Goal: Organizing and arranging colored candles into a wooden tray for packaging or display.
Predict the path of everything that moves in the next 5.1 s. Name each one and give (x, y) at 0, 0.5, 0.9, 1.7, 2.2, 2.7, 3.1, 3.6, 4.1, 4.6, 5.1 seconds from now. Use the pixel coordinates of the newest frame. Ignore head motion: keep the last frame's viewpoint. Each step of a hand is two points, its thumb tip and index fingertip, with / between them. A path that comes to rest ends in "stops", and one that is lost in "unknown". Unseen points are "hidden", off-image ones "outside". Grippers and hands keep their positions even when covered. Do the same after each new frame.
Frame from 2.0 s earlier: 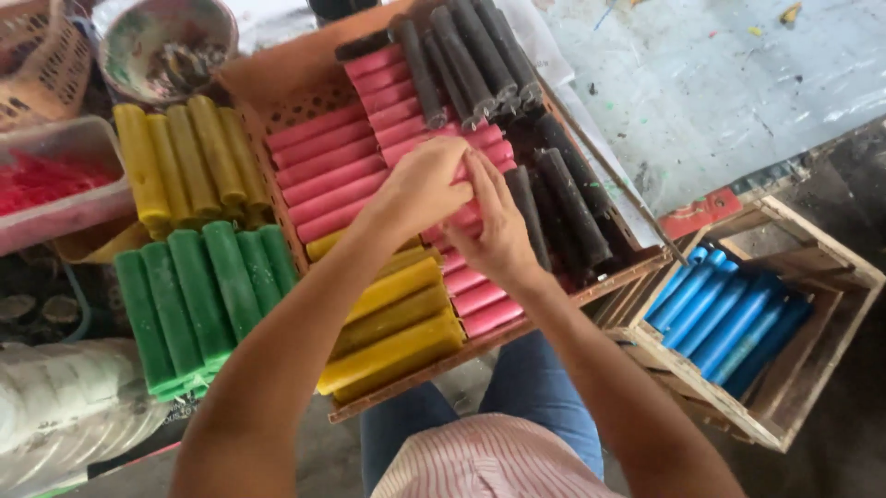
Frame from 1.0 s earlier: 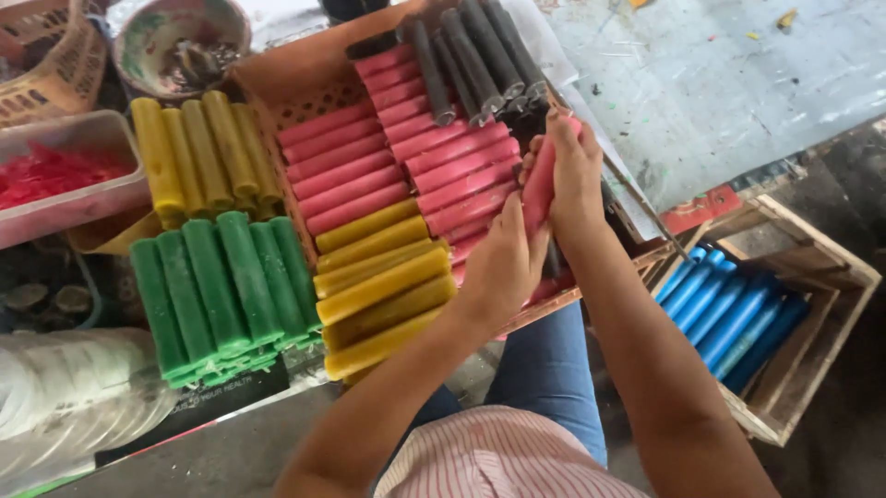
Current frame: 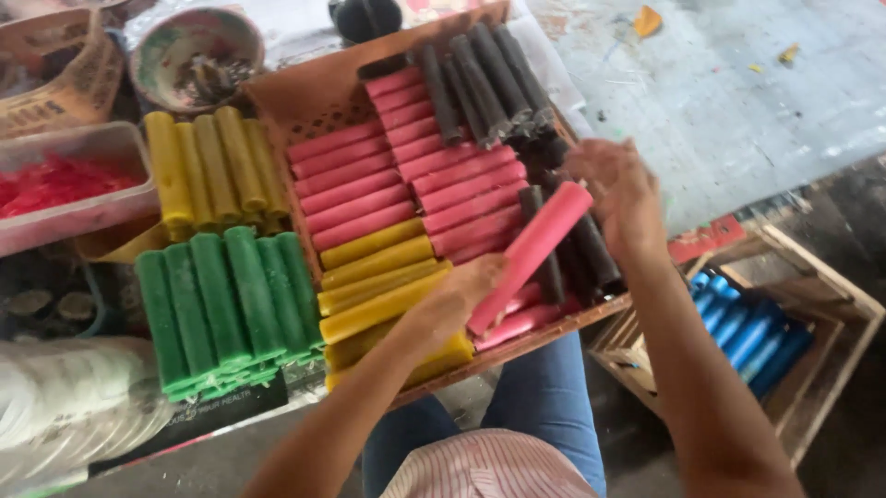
pink candle: (530, 257) (308, 114) (322, 118) (330, 120) stops
pink candle: hidden hidden hidden (486, 224) (483, 225) (488, 226) (489, 218) (492, 208) (486, 192) (545, 216) (530, 202)
left hand: (512, 254)/(517, 274) (316, 125)/(331, 106) (328, 116)/(336, 114) (444, 197)/(441, 187) (447, 250)/(442, 230) (451, 254)/(440, 228) (453, 244)/(439, 219) (468, 223)/(471, 192) (447, 238)/(433, 215) (517, 279)/(504, 238) (523, 276)/(513, 252)
right hand: (607, 151)/(582, 149) (584, 253)/(593, 224) (577, 260)/(574, 245) (573, 263)/(568, 248) (572, 268)/(571, 256) (573, 269)/(573, 256) (571, 270)/(571, 258) (493, 259)/(509, 202) (527, 216)/(552, 180) (509, 213)/(522, 203) (604, 185)/(608, 153)

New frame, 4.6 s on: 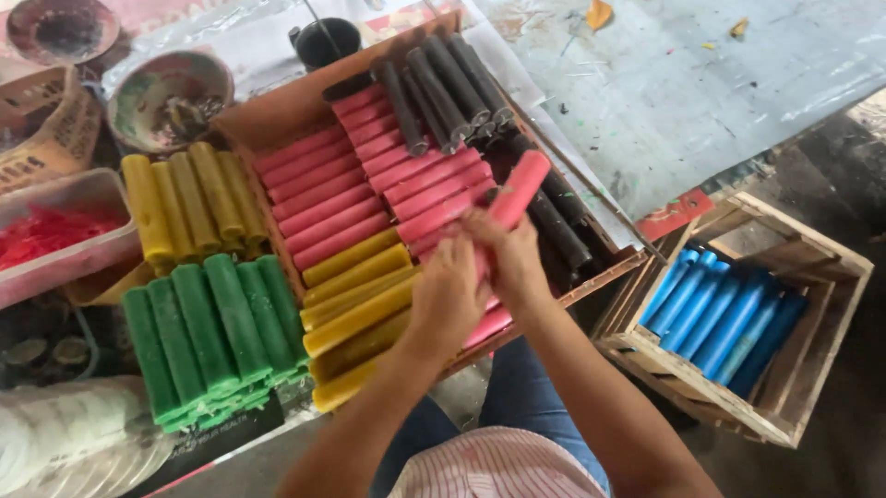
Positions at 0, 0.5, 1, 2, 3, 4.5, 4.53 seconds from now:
pink candle: (503, 214) (484, 203) (522, 217) (508, 258) (259, 123) (293, 131) (293, 131)
left hand: (487, 279)/(469, 241) (486, 275)/(478, 253) (541, 235)/(527, 202) (498, 307)/(500, 299) (248, 148)/(246, 128) (397, 172)/(397, 172) (416, 191)/(411, 187)
right hand: (468, 216)/(483, 205) (561, 178)/(563, 147) (528, 130)/(537, 130) (542, 210)/(514, 193) (560, 237)/(557, 226) stops

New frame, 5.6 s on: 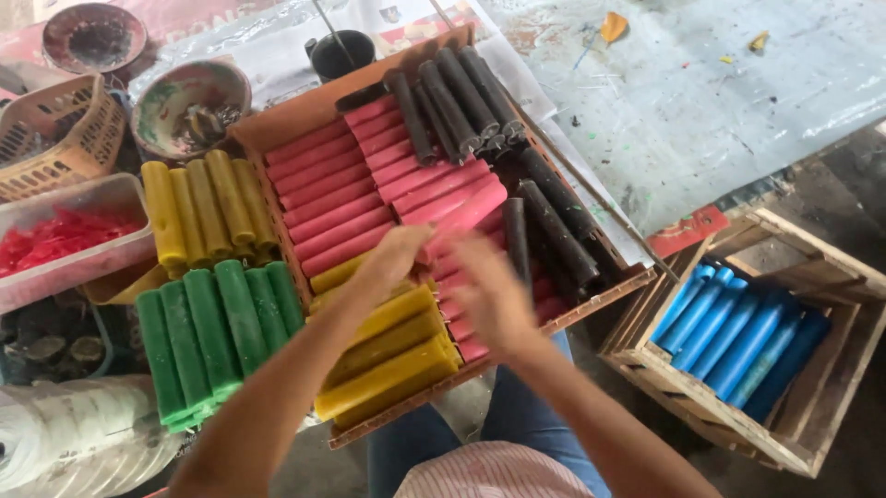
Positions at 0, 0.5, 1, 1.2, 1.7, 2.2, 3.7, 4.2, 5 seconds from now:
pink candle: (460, 221) (454, 242) (505, 238) (519, 247) (513, 236) (523, 235) (343, 238) (344, 246) (342, 248)
left hand: (436, 235)/(442, 244) (417, 266)/(432, 272) (475, 289)/(467, 249) (490, 270)/(494, 229) (511, 299)/(511, 260) (501, 287)/(495, 245) (332, 266)/(341, 238) (321, 266)/(342, 255) (422, 230)/(418, 218)
right hand: (471, 285)/(461, 237) (509, 215)/(517, 183) (594, 183)/(569, 188) (547, 186)/(535, 204) (533, 213)/(548, 176) (559, 195)/(547, 205) (547, 259)/(545, 245) (549, 261)/(544, 248) (542, 263)/(537, 249)

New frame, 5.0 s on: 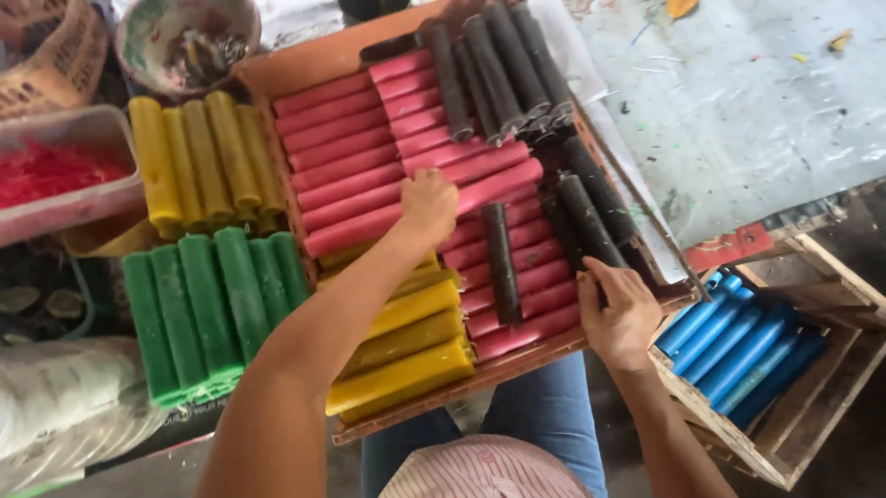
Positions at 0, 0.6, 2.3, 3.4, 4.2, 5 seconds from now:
pink candle: (487, 188) (513, 216) (576, 251) (369, 215) (360, 230) (360, 230)
pink candle: (478, 166) (478, 166) (478, 166) (478, 166) (469, 169) (492, 189)
left hand: (448, 213)/(445, 198) (452, 243)/(470, 251) (531, 239)/(536, 279) (346, 256)/(344, 224) (397, 205)/(411, 194) (461, 198)/(457, 191)
right hand: (586, 274)/(584, 258) (462, 299)/(447, 235) (609, 233)/(590, 212) (615, 240)/(617, 229) (615, 246)/(613, 237) (517, 277)/(524, 232)

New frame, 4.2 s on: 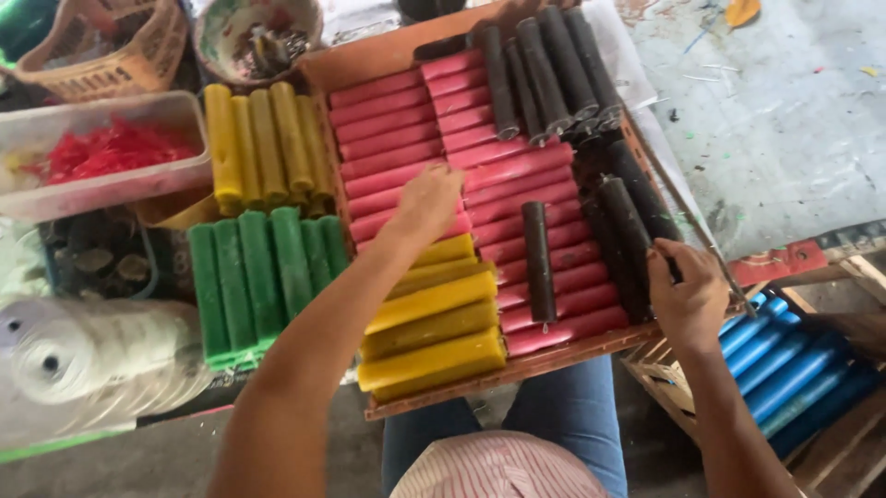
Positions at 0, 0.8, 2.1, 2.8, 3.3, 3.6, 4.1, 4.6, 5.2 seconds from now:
pink candle: (512, 169) (545, 191) (642, 263) (691, 260) (653, 290) (680, 295) (732, 290) (596, 230) (381, 195)
left hand: (441, 199)/(455, 190) (504, 196)/(500, 190) (627, 291)/(608, 258) (584, 255)/(585, 289) (565, 280)/(554, 286) (547, 265)/(551, 271) (632, 366)/(639, 336) (541, 238)/(556, 197) (374, 195)/(398, 175)
right hand: (658, 252)/(656, 243) (559, 273)/(570, 229) (663, 184)/(644, 184) (625, 269)/(632, 210) (642, 271)/(635, 229) (771, 215)/(750, 207) (789, 180)/(753, 173) (718, 184)/(710, 156) (641, 256)/(663, 226)

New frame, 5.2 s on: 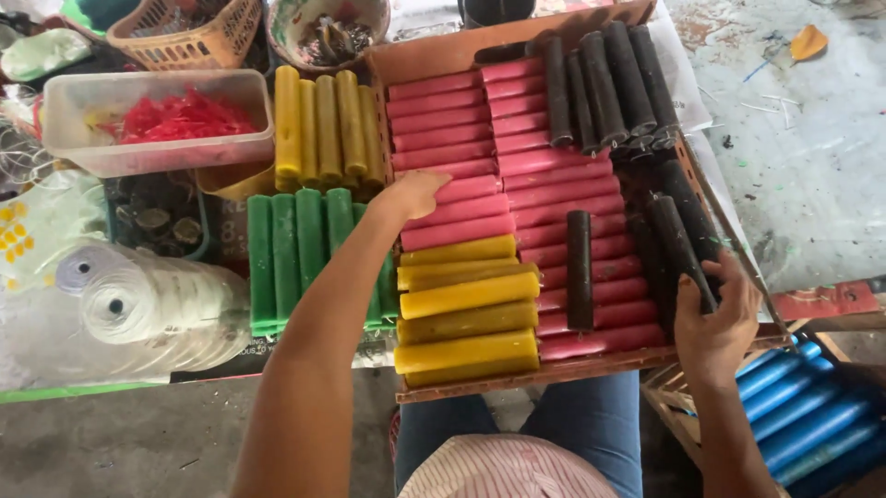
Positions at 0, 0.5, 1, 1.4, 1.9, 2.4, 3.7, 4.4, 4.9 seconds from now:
pink candle: (450, 190) (466, 187) (472, 202) stops
pink candle: (551, 158) (551, 158) (548, 159) (532, 168) (545, 181) (596, 250) (656, 311) (652, 327) (654, 322)
left hand: (425, 192)/(449, 175) (438, 197)/(459, 180) (518, 176)/(507, 156) (516, 181)/(507, 155) (527, 170)/(511, 181) (532, 259)/(544, 257) (623, 303)/(626, 334) (626, 338)/(618, 352) (638, 328)/(623, 353)
right hand: (694, 281)/(723, 253) (687, 280)/(692, 267) (681, 283)/(687, 267) (677, 284)/(686, 270) (664, 284)/(673, 262) (705, 189)/(671, 185) (685, 242)/(679, 214) (712, 226)/(672, 235) (715, 234)/(679, 231)

